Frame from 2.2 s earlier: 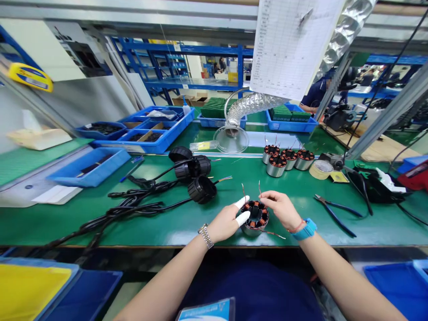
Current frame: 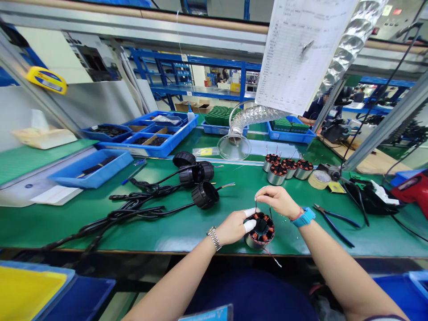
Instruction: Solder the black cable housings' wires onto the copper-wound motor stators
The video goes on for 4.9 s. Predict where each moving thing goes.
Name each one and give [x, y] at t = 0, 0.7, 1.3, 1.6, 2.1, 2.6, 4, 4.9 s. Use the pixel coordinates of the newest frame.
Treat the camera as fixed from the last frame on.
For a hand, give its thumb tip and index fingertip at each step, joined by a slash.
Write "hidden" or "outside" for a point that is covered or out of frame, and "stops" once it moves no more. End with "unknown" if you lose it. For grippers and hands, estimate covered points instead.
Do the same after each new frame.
copper-wound motor stator: [259, 230] [261, 232] [261, 232] [260, 233] [259, 229] [258, 229] [258, 232] [256, 214]
left hand: [254, 223]/[261, 210] [260, 218]/[263, 203] [260, 219]/[261, 201] [254, 220]/[251, 201] [264, 246]/[267, 243] [264, 244]/[268, 246] [266, 254]/[263, 219] [258, 225]/[250, 202]
right hand: [258, 198]/[256, 199] [273, 206]/[270, 213] [270, 213]/[270, 216] [280, 220]/[274, 215] [270, 243]/[264, 243] [256, 226]/[265, 240] [279, 240]/[267, 233] [271, 226]/[272, 236]

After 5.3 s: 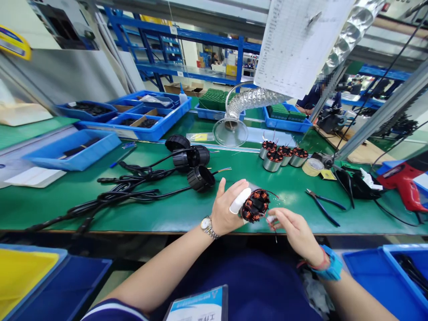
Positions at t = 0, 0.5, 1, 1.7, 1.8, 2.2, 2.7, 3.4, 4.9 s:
copper-wound motor stator: [255, 205] [253, 207] [255, 203] [250, 203] [250, 204] [250, 205] [254, 211] [248, 226] [254, 212]
left hand: [253, 212]/[252, 193] [261, 226]/[249, 191] [265, 214]/[263, 215] [254, 218]/[249, 197] [251, 217]/[240, 189] [257, 224]/[246, 189] [248, 218]/[264, 226] unknown
right hand: [276, 215]/[269, 218] [269, 220]/[264, 216] [262, 210]/[263, 215] [270, 192]/[261, 191] [270, 190]/[261, 189] [267, 190]/[263, 192] [275, 216]/[279, 223] [280, 225]/[280, 229] [263, 192]/[263, 194]

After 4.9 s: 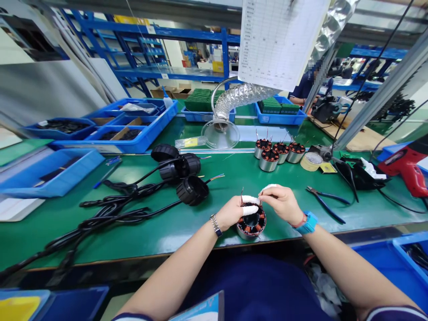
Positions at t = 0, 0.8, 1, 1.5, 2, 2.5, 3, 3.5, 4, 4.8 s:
blue-handled cutting pliers: [325, 201] [325, 201] [325, 201] [325, 201] [323, 199] [319, 190] [293, 197] [288, 196] [287, 196] [291, 199]
left hand: [260, 211]/[262, 206] [244, 202]/[244, 201] [244, 198]/[243, 198] [243, 195]/[242, 195] [269, 194]/[269, 190] [269, 190]/[267, 194] [269, 194]/[268, 192] [269, 193]/[269, 194] [270, 194]/[270, 194] [267, 197]/[266, 195]
right hand: [260, 198]/[260, 201] [278, 192]/[275, 192] [260, 212]/[256, 211] [298, 200]/[297, 194] [318, 202]/[322, 191] [316, 196]/[313, 184] [292, 202]/[289, 183] [287, 202]/[285, 185] [287, 201]/[284, 186] [293, 203]/[290, 192]

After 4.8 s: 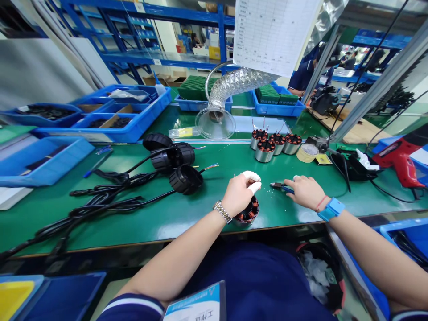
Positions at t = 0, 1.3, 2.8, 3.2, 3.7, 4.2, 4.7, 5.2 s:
blue-handled cutting pliers: [285, 188] [285, 189] [262, 190] [261, 192] [267, 189] [248, 197] [247, 198] [250, 198]
left hand: [261, 185]/[260, 184] [247, 200]/[249, 189] [256, 186]/[257, 185] [257, 187]/[257, 184] [256, 193]/[253, 180] [240, 193]/[238, 191] [242, 195]/[242, 191] [243, 195]/[242, 191]
right hand: [287, 193]/[285, 182] [286, 199]/[285, 180] [277, 198]/[276, 180] [277, 202]/[273, 184] [279, 198]/[276, 179] [261, 202]/[258, 181] [259, 202]/[256, 185] [260, 200]/[255, 186]

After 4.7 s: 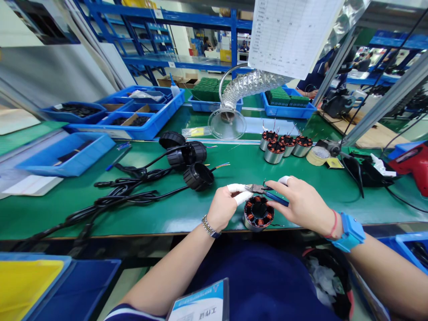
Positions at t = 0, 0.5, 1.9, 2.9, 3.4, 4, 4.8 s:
copper-wound motor stator: [258, 214] [258, 214] [253, 202] [254, 203] [254, 203] [253, 201] [250, 203]
blue-handled cutting pliers: [270, 194] [271, 195] [292, 183] [279, 199] [280, 199] [292, 185] [322, 189]
left hand: [254, 195]/[254, 191] [255, 194]/[254, 191] [260, 198]/[259, 196] [262, 201]/[266, 197] [263, 201]/[267, 198] [261, 205]/[261, 199] [265, 255]/[271, 259]
right hand: [270, 202]/[267, 185] [271, 200]/[266, 187] [291, 192]/[288, 175] [279, 207]/[272, 188] [281, 206]/[273, 189] [293, 191]/[288, 180] [319, 190]/[322, 183]

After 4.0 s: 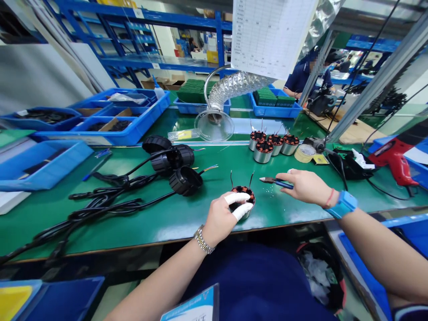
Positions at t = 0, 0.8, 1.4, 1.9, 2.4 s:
blue-handled cutting pliers: [280, 183] [310, 184] [316, 189] stops
left hand: [250, 204]/[249, 199] [256, 254]/[262, 258] [281, 229]/[290, 233] [278, 230]/[287, 225] [319, 247]/[315, 247]
right hand: [281, 188]/[277, 178] [307, 186]/[309, 179] [263, 181]/[260, 194] [307, 216]/[295, 228] [375, 232]/[354, 233]

